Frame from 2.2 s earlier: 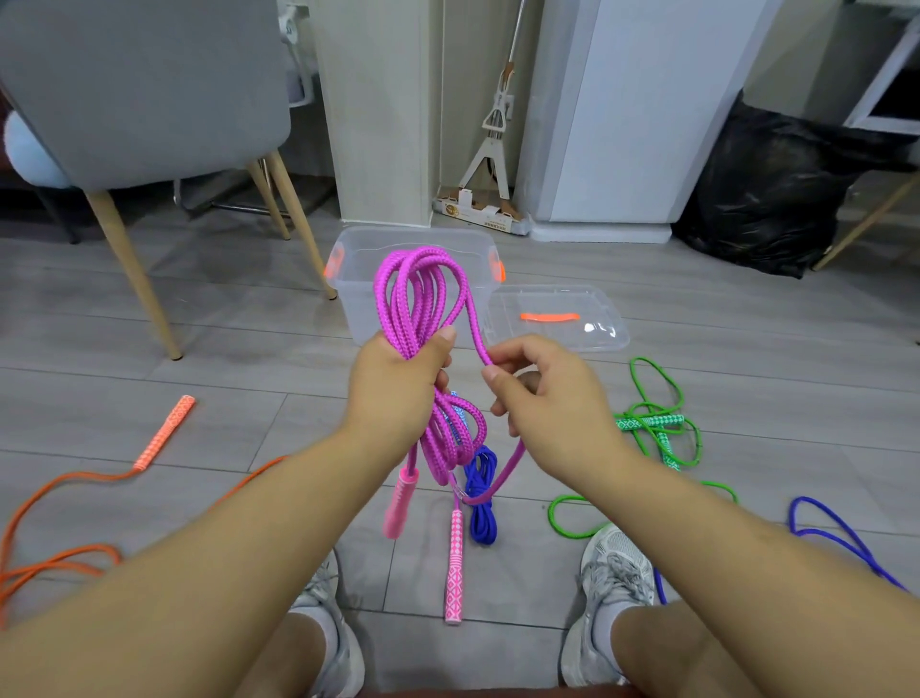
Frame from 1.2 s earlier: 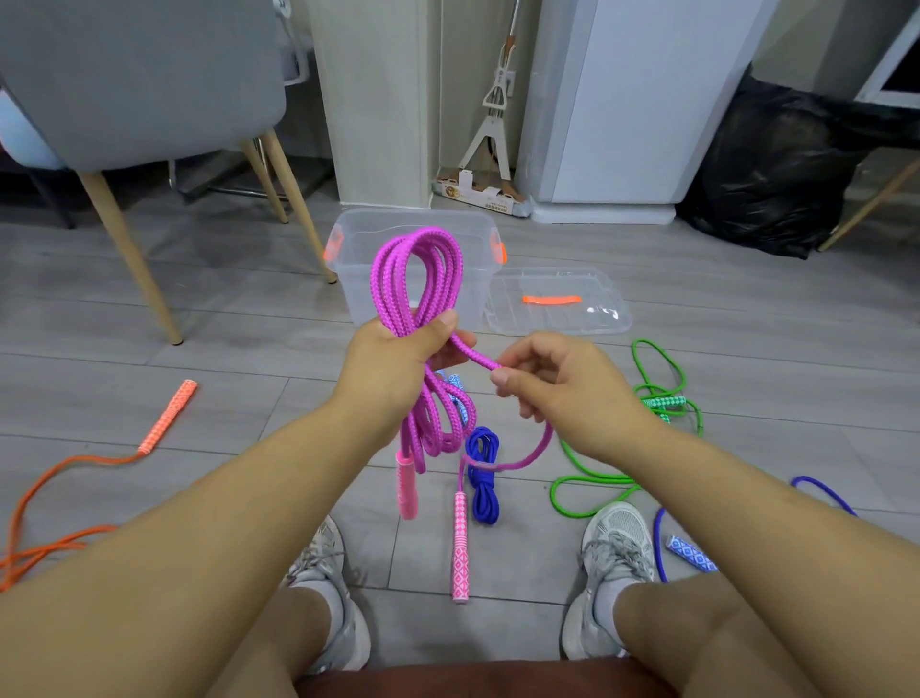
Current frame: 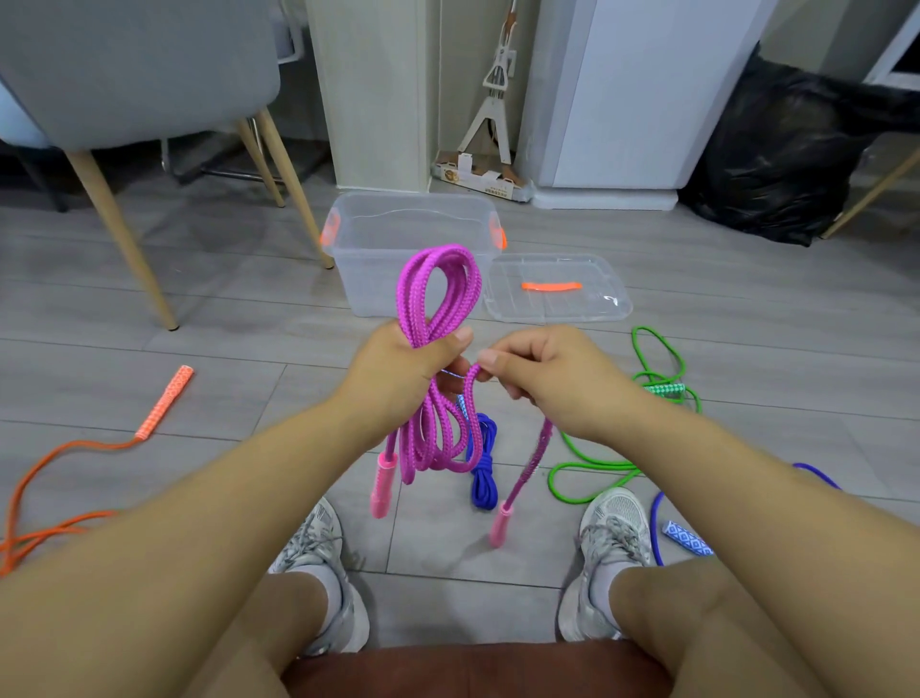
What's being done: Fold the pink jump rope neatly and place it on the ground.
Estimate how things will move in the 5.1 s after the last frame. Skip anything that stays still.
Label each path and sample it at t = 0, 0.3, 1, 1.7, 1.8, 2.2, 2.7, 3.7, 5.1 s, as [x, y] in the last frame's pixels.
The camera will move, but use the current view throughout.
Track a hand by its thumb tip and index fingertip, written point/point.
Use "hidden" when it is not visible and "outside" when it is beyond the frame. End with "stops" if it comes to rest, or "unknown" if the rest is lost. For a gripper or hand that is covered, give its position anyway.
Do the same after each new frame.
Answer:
pink jump rope: [434, 367] [446, 375] [404, 355] [483, 408] [481, 406] [425, 353] [421, 320] [464, 409] [434, 362]
left hand: [465, 326]/[461, 361] [472, 312]/[481, 357] [464, 373]/[417, 365] [477, 456]/[470, 439] [482, 459]/[471, 434] [478, 399]/[451, 364] [461, 327]/[443, 305] [471, 448]/[465, 422] [450, 371]/[428, 380]
right hand: [473, 351]/[476, 378] [465, 327]/[470, 364] [554, 367]/[547, 379] [492, 310]/[503, 310] [486, 326]/[496, 324] [484, 362]/[501, 373] [482, 388]/[493, 405] [457, 347]/[458, 343] [472, 375]/[465, 385]

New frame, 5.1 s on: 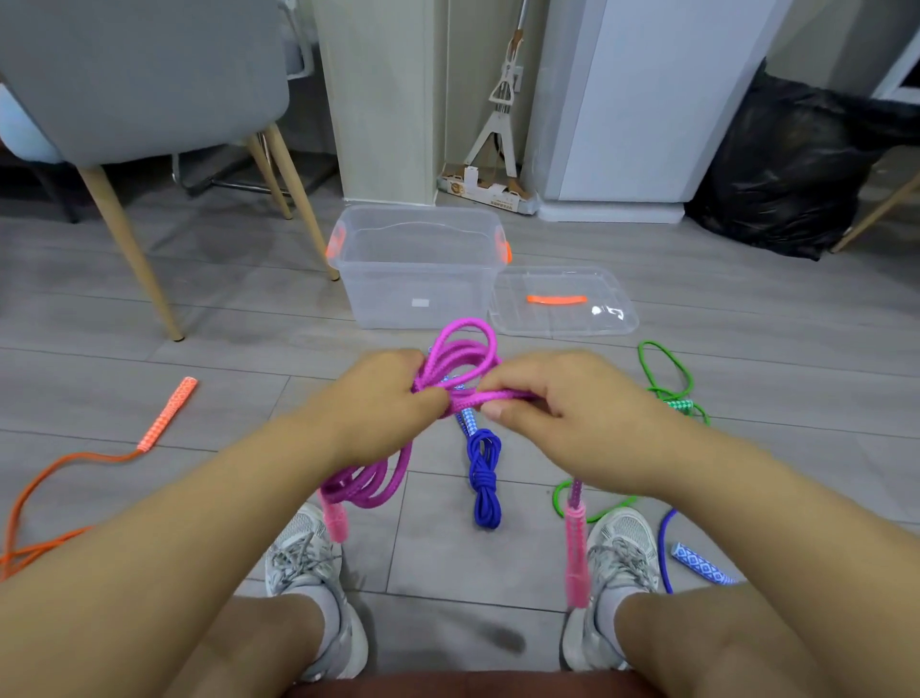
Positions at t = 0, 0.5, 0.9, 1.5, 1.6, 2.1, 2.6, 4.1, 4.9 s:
pink jump rope: [436, 386] [477, 431] [431, 346] [441, 388] [457, 412] [471, 405] [436, 334] [480, 342] [474, 346]
left hand: [452, 394]/[430, 403] [480, 456]/[494, 414] [468, 363]/[469, 337] [451, 405]/[431, 412] [457, 426]/[446, 434] [488, 440]/[480, 424] [477, 324]/[450, 320] [493, 385]/[485, 333] [482, 377]/[466, 375]
right hand: [475, 401]/[467, 410] [482, 372]/[493, 360] [477, 385]/[478, 422] [468, 410]/[456, 435] [473, 391]/[456, 396] [502, 357]/[498, 356] [483, 363]/[498, 398] [486, 303]/[475, 301] [480, 315]/[477, 327]

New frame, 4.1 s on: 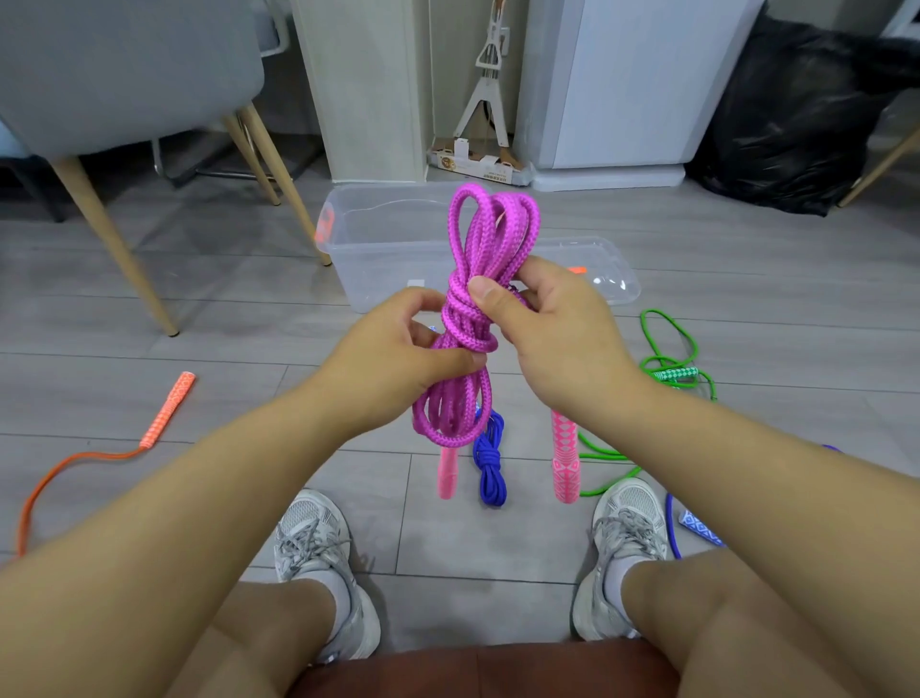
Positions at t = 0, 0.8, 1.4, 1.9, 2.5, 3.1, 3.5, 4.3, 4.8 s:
pink jump rope: [467, 317] [461, 321] [465, 311] [447, 286] [466, 268] [454, 250] [461, 251] [485, 289] [512, 321]
left hand: [484, 361]/[474, 307] [472, 353]/[456, 352] [476, 333]/[479, 326] [452, 301]/[456, 299] [469, 292]/[483, 283] [460, 267]/[473, 236] [465, 267]/[484, 249] [477, 316]/[500, 297] [493, 375]/[482, 310]
right hand: [470, 274]/[459, 273] [464, 287]/[463, 301] [485, 311]/[484, 343] [535, 340]/[544, 360] [608, 294]/[622, 252] [536, 286]/[587, 255] [557, 230]/[546, 255] [540, 269]/[543, 270] [545, 293]/[543, 278]

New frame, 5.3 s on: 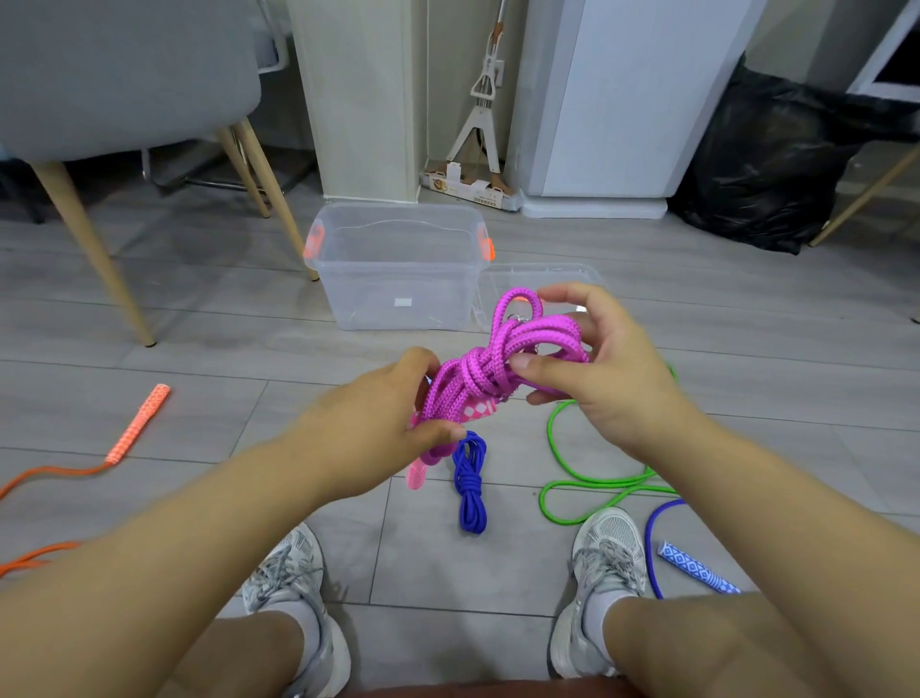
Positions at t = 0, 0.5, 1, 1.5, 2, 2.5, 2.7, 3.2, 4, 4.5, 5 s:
pink jump rope: [486, 373] [475, 404] [470, 400] [471, 405] [470, 406] [469, 401] [463, 407] [484, 382] [515, 411] [498, 434] [503, 435]
left hand: [470, 422]/[445, 374] [496, 351]/[514, 319] [453, 376]/[483, 312] [442, 374]/[462, 351] [449, 366]/[473, 369] [453, 370]/[477, 349] [458, 368]/[470, 336] [476, 390]/[485, 362] [406, 443]/[412, 418] [440, 443]/[415, 431] [404, 424]/[406, 426]
right hand: [510, 364]/[529, 300] [480, 402]/[485, 346] [473, 402]/[498, 374] [464, 401]/[492, 377] [458, 400]/[485, 380] [497, 390]/[470, 343] [490, 385]/[478, 356] [510, 343]/[524, 320] [564, 414]/[565, 404] [547, 435]/[556, 422] [577, 439]/[569, 429]

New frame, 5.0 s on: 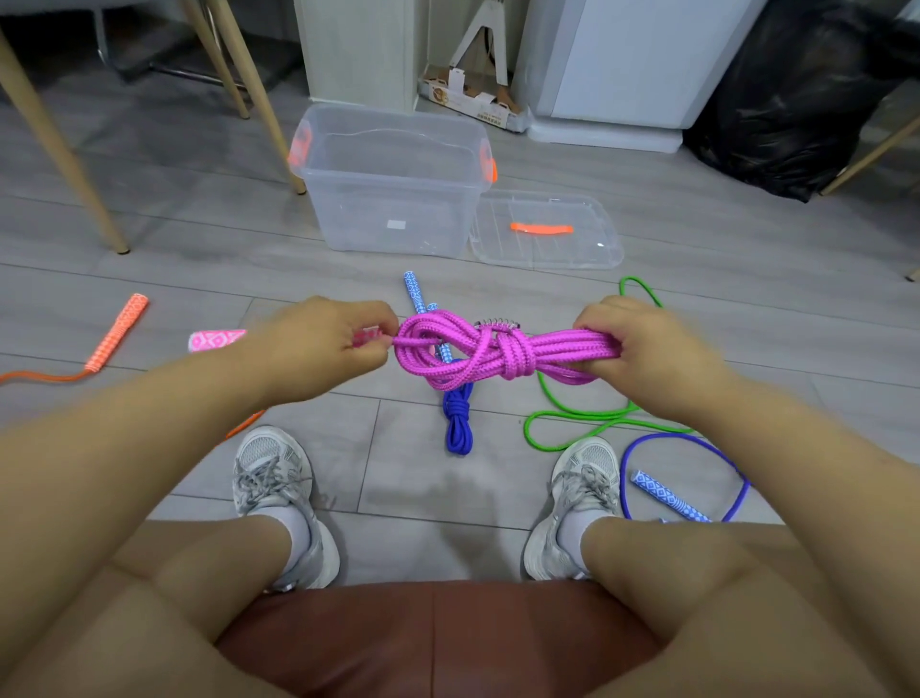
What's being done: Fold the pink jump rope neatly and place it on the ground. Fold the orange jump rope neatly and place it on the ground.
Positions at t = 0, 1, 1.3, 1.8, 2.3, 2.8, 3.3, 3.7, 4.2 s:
pink jump rope: [503, 353] [505, 351] [509, 352] [473, 324] [412, 228] [389, 317] [379, 365] [384, 384] [384, 384]
orange jump rope: [57, 379] [57, 379] [57, 379] [57, 379] [57, 379] [57, 379] [57, 379] [37, 413] [66, 392]
left hand: [400, 336]/[402, 339] [388, 329]/[375, 352] [395, 329]/[378, 351] [390, 353]/[398, 348] [323, 317]/[318, 318] [306, 357]/[297, 359] [260, 401]/[257, 406] [150, 437]/[141, 424] [204, 406]/[215, 402]
right hand: [576, 362]/[569, 351] [572, 368]/[593, 356] [589, 370]/[606, 359] [519, 301]/[537, 312] [411, 186]/[429, 197] [394, 330]/[398, 328] [378, 408]/[386, 404] [297, 379]/[305, 375] [296, 381]/[298, 367]

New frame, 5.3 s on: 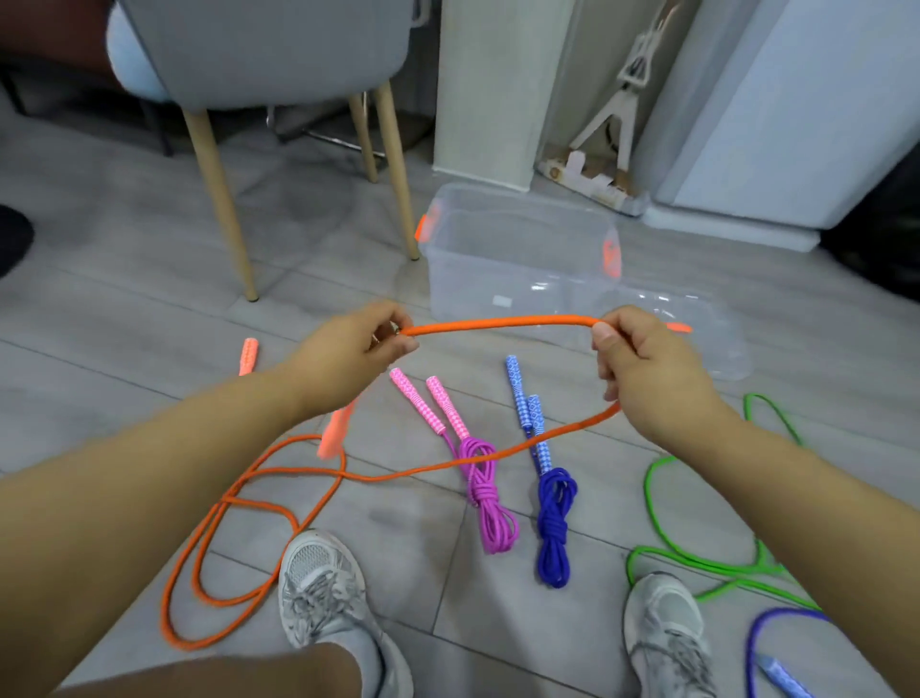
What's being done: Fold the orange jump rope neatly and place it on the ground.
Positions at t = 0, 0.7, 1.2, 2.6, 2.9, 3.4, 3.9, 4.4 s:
orange jump rope: [417, 469] outside outside [851, 689] [812, 639] [756, 621] [728, 617] [711, 584]
left hand: [415, 339]/[412, 334] [558, 516]/[580, 499] [666, 464]/[682, 498] [625, 358]/[618, 394] [628, 334]/[692, 332] [673, 353]/[719, 379] [596, 318]/[617, 337] [516, 337]/[550, 344]
right hand: [595, 323]/[596, 351] [850, 377]/[844, 407] [814, 484]/[850, 520] [696, 528]/[702, 560] [696, 509]/[660, 535] [656, 520]/[619, 552] [698, 540]/[673, 574] [797, 547]/[798, 595]

